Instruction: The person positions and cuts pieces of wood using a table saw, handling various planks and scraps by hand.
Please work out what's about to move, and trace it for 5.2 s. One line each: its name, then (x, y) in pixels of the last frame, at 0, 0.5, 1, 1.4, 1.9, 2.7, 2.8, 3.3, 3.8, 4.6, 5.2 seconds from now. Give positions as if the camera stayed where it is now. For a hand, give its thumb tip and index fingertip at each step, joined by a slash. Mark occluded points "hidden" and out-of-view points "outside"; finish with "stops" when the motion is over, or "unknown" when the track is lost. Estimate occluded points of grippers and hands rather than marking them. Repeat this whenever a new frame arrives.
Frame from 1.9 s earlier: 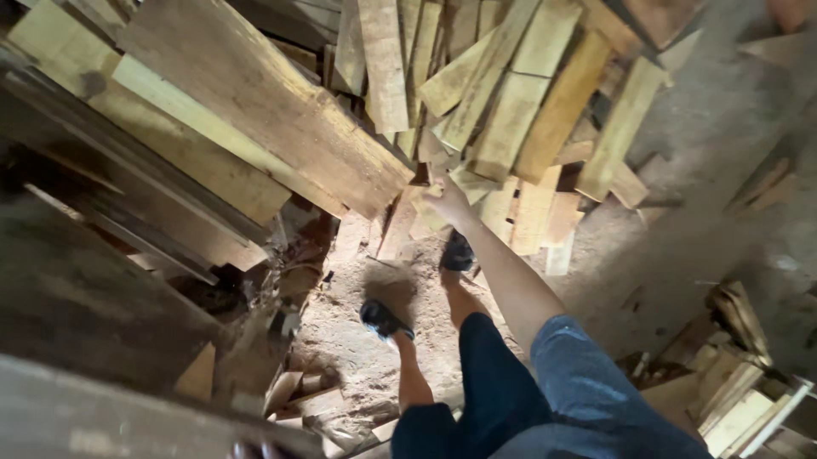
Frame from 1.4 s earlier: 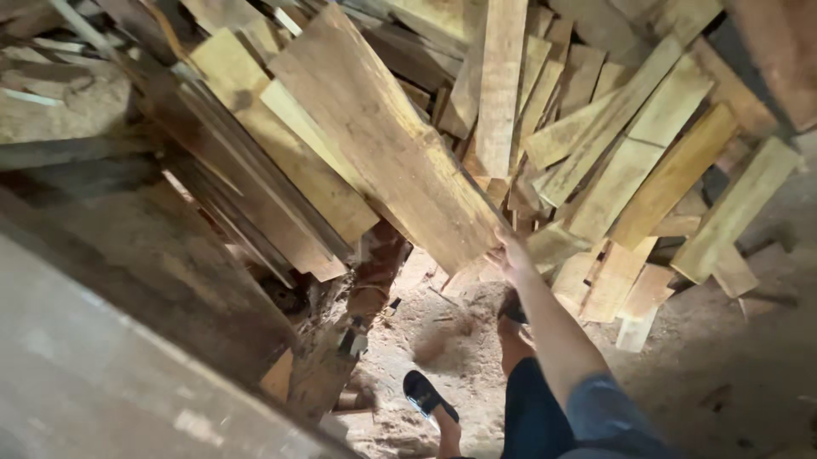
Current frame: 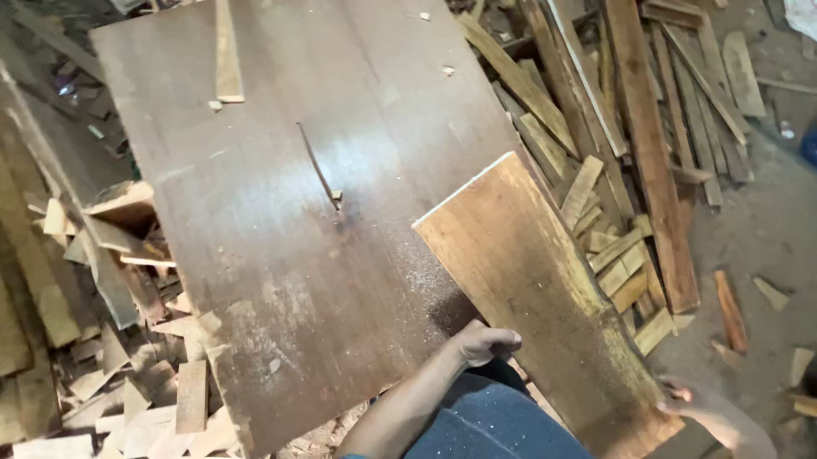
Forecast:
wide wooden plank with a rough yellow edge: (549, 312) (525, 288) (527, 247) (481, 218) (478, 180) (490, 172) (528, 195) (510, 216) (484, 188) (455, 170) (448, 161)
left hand: (516, 337)/(517, 334) (504, 312)/(505, 312) (460, 307)/(464, 306) (435, 319)/(438, 316) (432, 320)/(439, 317) (441, 312)/(447, 311) (452, 306)/(458, 308) (471, 284)/(481, 291) (431, 254)/(452, 258) (400, 231)/(418, 238) (391, 219)/(409, 226)
right hand: (649, 396)/(644, 367) (566, 271)/(560, 259) (514, 214)/(524, 213) (481, 179)/(483, 177) (486, 147)/(496, 145) (493, 131)/(505, 126) (507, 157)/(512, 152) (590, 169)/(613, 158) (573, 155)/(568, 153) (540, 135)/(536, 133) (537, 134)/(532, 132)

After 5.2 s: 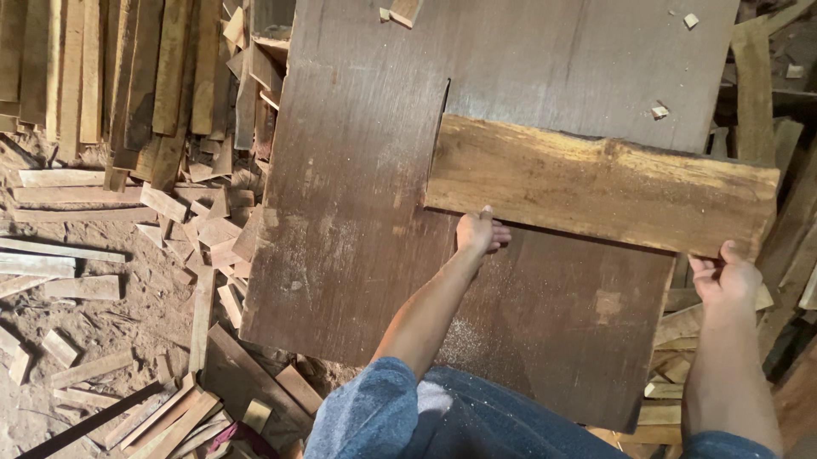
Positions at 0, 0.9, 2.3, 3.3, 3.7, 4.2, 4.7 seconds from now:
wide wooden plank with a rough yellow edge: (597, 187) (598, 173) (676, 354) (581, 343) (603, 298) (600, 276) (603, 268)
left hand: (487, 207)/(500, 224) (486, 194)/(492, 206) (441, 364)/(438, 352) (423, 363)/(413, 354) (440, 313)/(433, 304) (435, 295)/(429, 286) (501, 288)/(513, 305)
right hand: (729, 240)/(725, 231) (734, 226)/(720, 219) (794, 307)/(794, 294) (695, 369)/(771, 406) (607, 344)/(663, 322) (624, 323)/(693, 317) (733, 321)/(783, 324)

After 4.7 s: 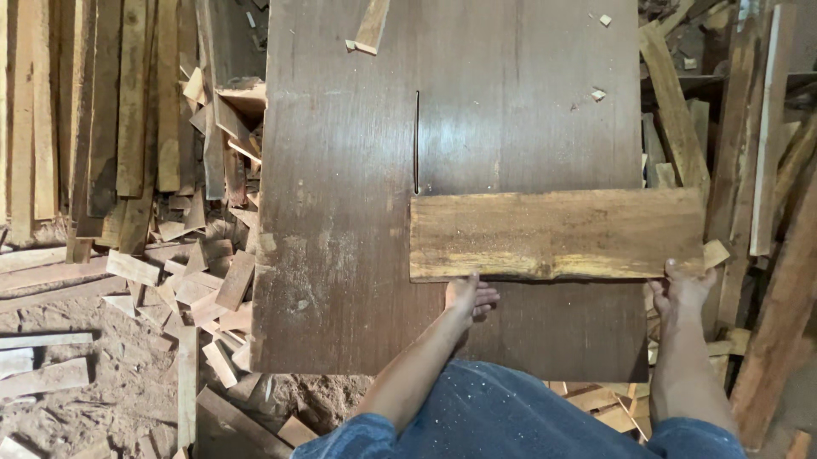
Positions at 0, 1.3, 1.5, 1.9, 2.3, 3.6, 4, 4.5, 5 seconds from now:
wide wooden plank with a rough yellow edge: (557, 235) (557, 228) (557, 226) (558, 222) (555, 219) (556, 206) (557, 198) (560, 188) (561, 168)
left hand: (474, 271)/(488, 285) (469, 265)/(483, 278) (470, 264)/(483, 276) (470, 259)/(481, 271) (468, 256)/(478, 267) (465, 240)/(474, 252) (465, 234)/(474, 245) (464, 222)/(473, 234) (460, 200)/(467, 211)
right hand: (668, 255)/(707, 250) (663, 247)/(700, 245) (665, 246)/(701, 243) (665, 243)/(699, 242) (662, 246)/(699, 236) (662, 235)/(689, 224) (663, 229)/(691, 219) (664, 222)/(693, 212) (659, 207)/(688, 196)

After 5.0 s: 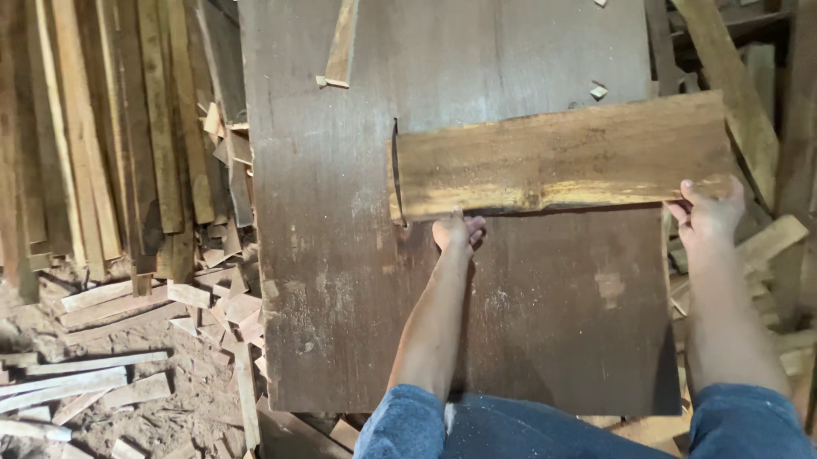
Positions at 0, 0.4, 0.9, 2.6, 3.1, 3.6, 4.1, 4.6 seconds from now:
wide wooden plank with a rough yellow edge: (562, 158) (570, 182) (531, 336) (403, 284) (435, 347) (435, 328) (452, 355) (394, 346)
left hand: (456, 206)/(466, 216) (450, 227)/(455, 239) (404, 309)/(410, 322) (309, 363)/(319, 360) (320, 345)/(323, 343) (368, 404)/(375, 400) (387, 430)/(399, 424) (380, 425)/(366, 395)
right hand: (683, 189)/(720, 170) (697, 208)/(733, 192) (691, 445)/(686, 415) (459, 392)/(459, 375) (595, 408)/(595, 402) (429, 421)/(439, 399) (482, 430)/(502, 404) (424, 420)/(447, 381)

